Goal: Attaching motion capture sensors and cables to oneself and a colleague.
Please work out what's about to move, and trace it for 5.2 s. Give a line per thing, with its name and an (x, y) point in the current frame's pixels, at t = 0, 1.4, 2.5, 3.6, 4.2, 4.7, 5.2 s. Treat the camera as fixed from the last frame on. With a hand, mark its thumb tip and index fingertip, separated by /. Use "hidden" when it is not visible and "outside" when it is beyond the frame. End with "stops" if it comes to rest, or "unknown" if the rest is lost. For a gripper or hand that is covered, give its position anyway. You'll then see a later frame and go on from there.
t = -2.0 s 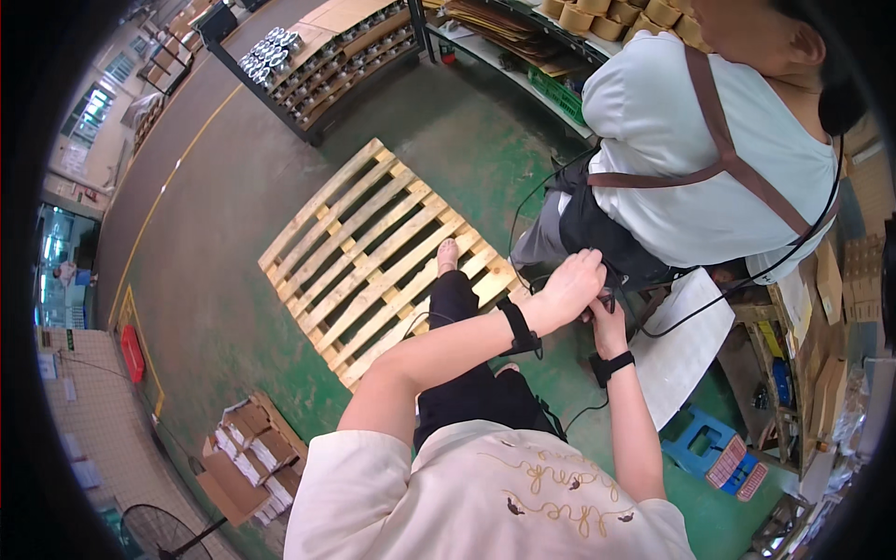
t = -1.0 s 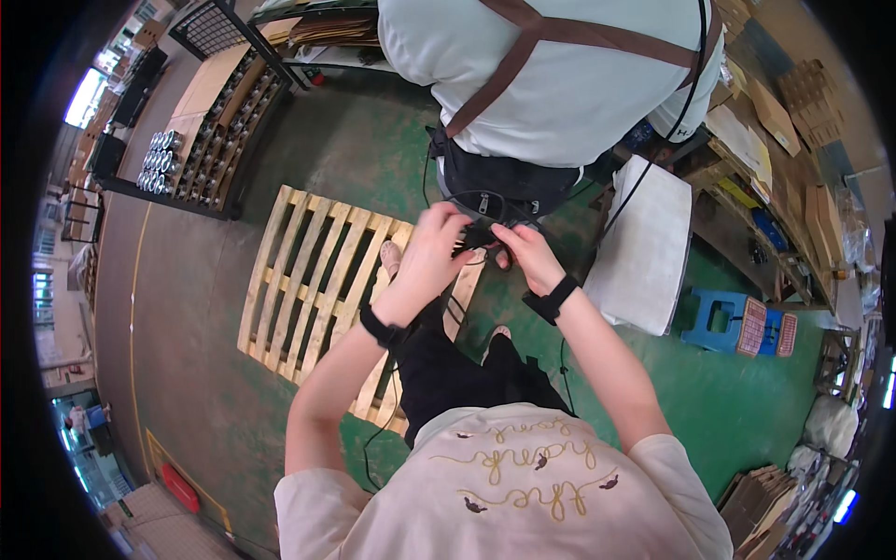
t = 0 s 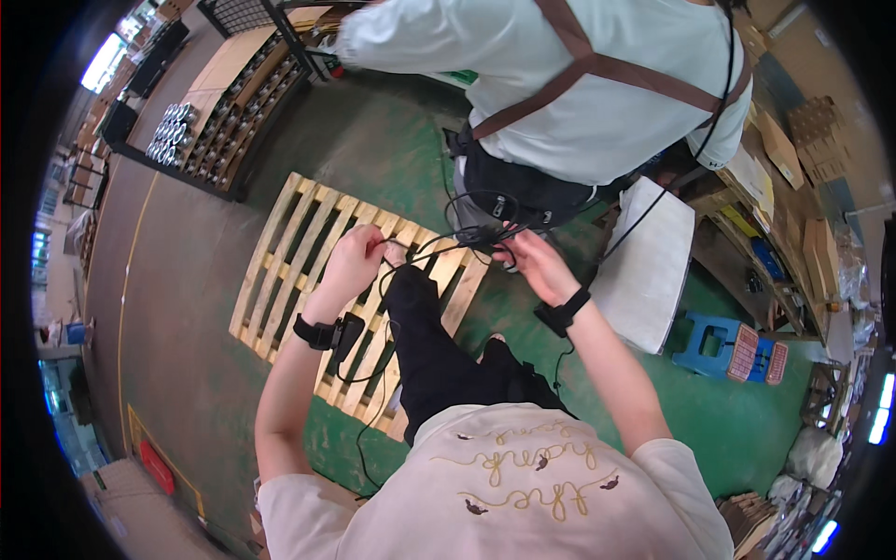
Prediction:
bundle of black cables: (476, 237) (478, 225) (477, 212) (491, 224) (481, 236) (454, 241) (455, 244)
left hand: (381, 246)/(378, 245) (460, 231)/(459, 224) (452, 203)/(444, 219) (466, 236)/(471, 237) (455, 245)/(457, 236) (435, 238)/(429, 235) (345, 258)/(343, 261)
right hand: (519, 235)/(503, 227) (534, 291)/(529, 287) (502, 263)/(500, 252) (524, 290)/(507, 280) (525, 259)/(525, 238) (472, 247)/(471, 231) (494, 245)/(495, 232)

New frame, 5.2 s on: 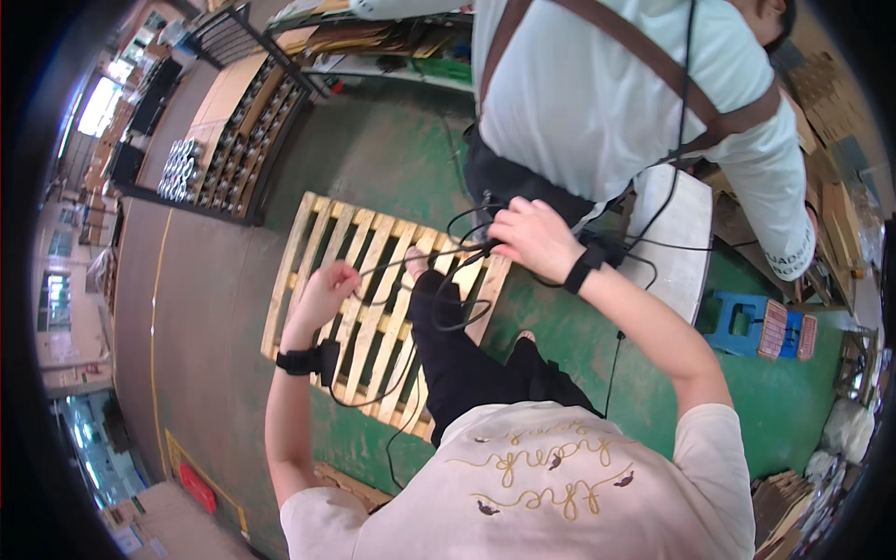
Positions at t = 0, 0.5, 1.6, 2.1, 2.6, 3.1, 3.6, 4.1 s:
bundle of black cables: (462, 255) (473, 253) (491, 257) (511, 269) (525, 275) (557, 277) (569, 274) (550, 267)
left hand: (357, 280)/(355, 283) (380, 298)/(376, 301) (457, 243)/(457, 224) (510, 277)/(505, 295) (506, 289)/(495, 280) (549, 307)/(557, 260) (560, 294)/(561, 272) (555, 297)/(557, 275)
right hand: (500, 252)/(499, 239) (498, 264)/(498, 249) (589, 270)/(588, 261) (602, 268)/(597, 267) (652, 246)/(643, 247) (668, 237)/(660, 241) (681, 248)/(672, 249) (672, 216)/(665, 214)

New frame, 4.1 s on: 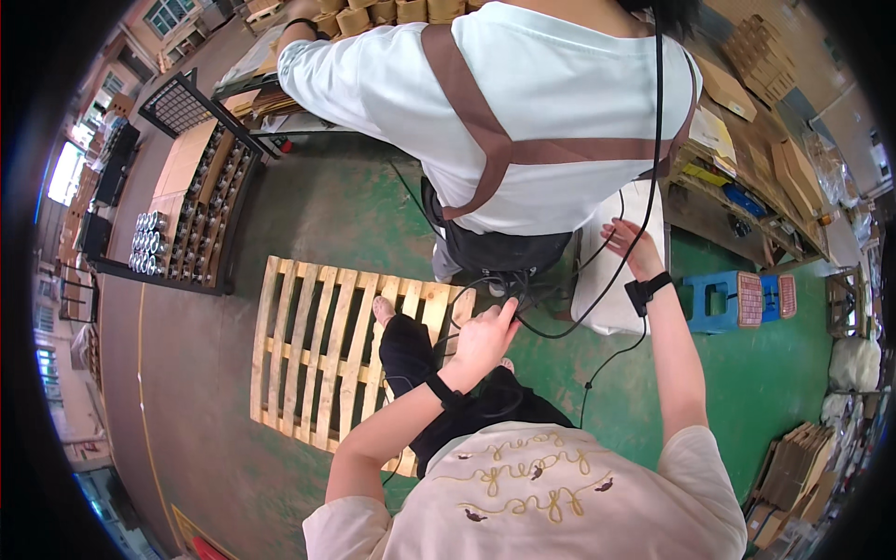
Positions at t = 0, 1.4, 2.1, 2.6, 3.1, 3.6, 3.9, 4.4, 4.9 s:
left hand: (516, 324)/(513, 304) (442, 468)/(435, 455) outside outside (195, 547)/(191, 537) (152, 503)/(154, 498) (143, 513)/(142, 507) (123, 498)/(125, 498) (121, 501)/(122, 500)
right hand: (620, 223)/(613, 222) (576, 395)/(576, 398) (380, 513)/(382, 512) (334, 431)/(339, 431) (179, 535)/(181, 540) (150, 506)/(149, 507) (148, 529)/(148, 532) (133, 516)/(133, 519) (126, 514)/(126, 515)

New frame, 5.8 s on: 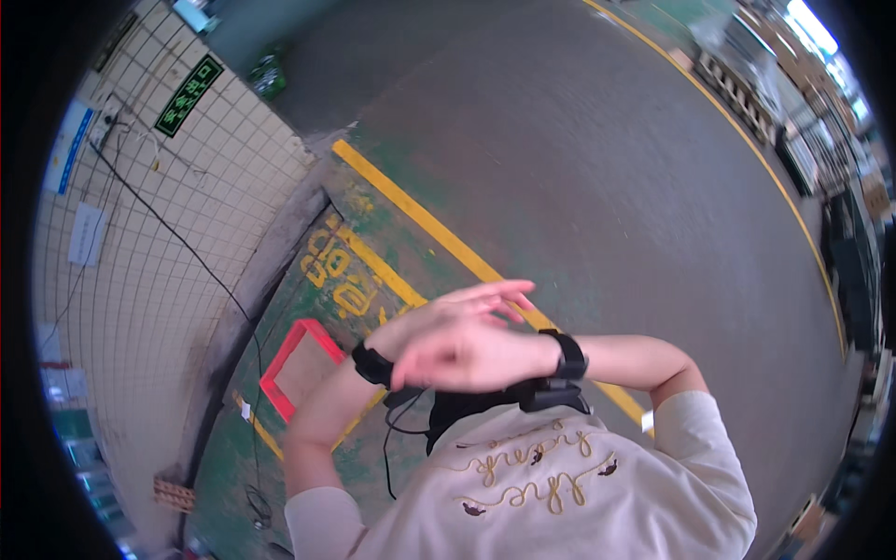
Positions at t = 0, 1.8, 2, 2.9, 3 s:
left hand: (499, 310)/(528, 292) outside outside outside outside
right hand: (425, 373)/(408, 373) outside outside outside outside

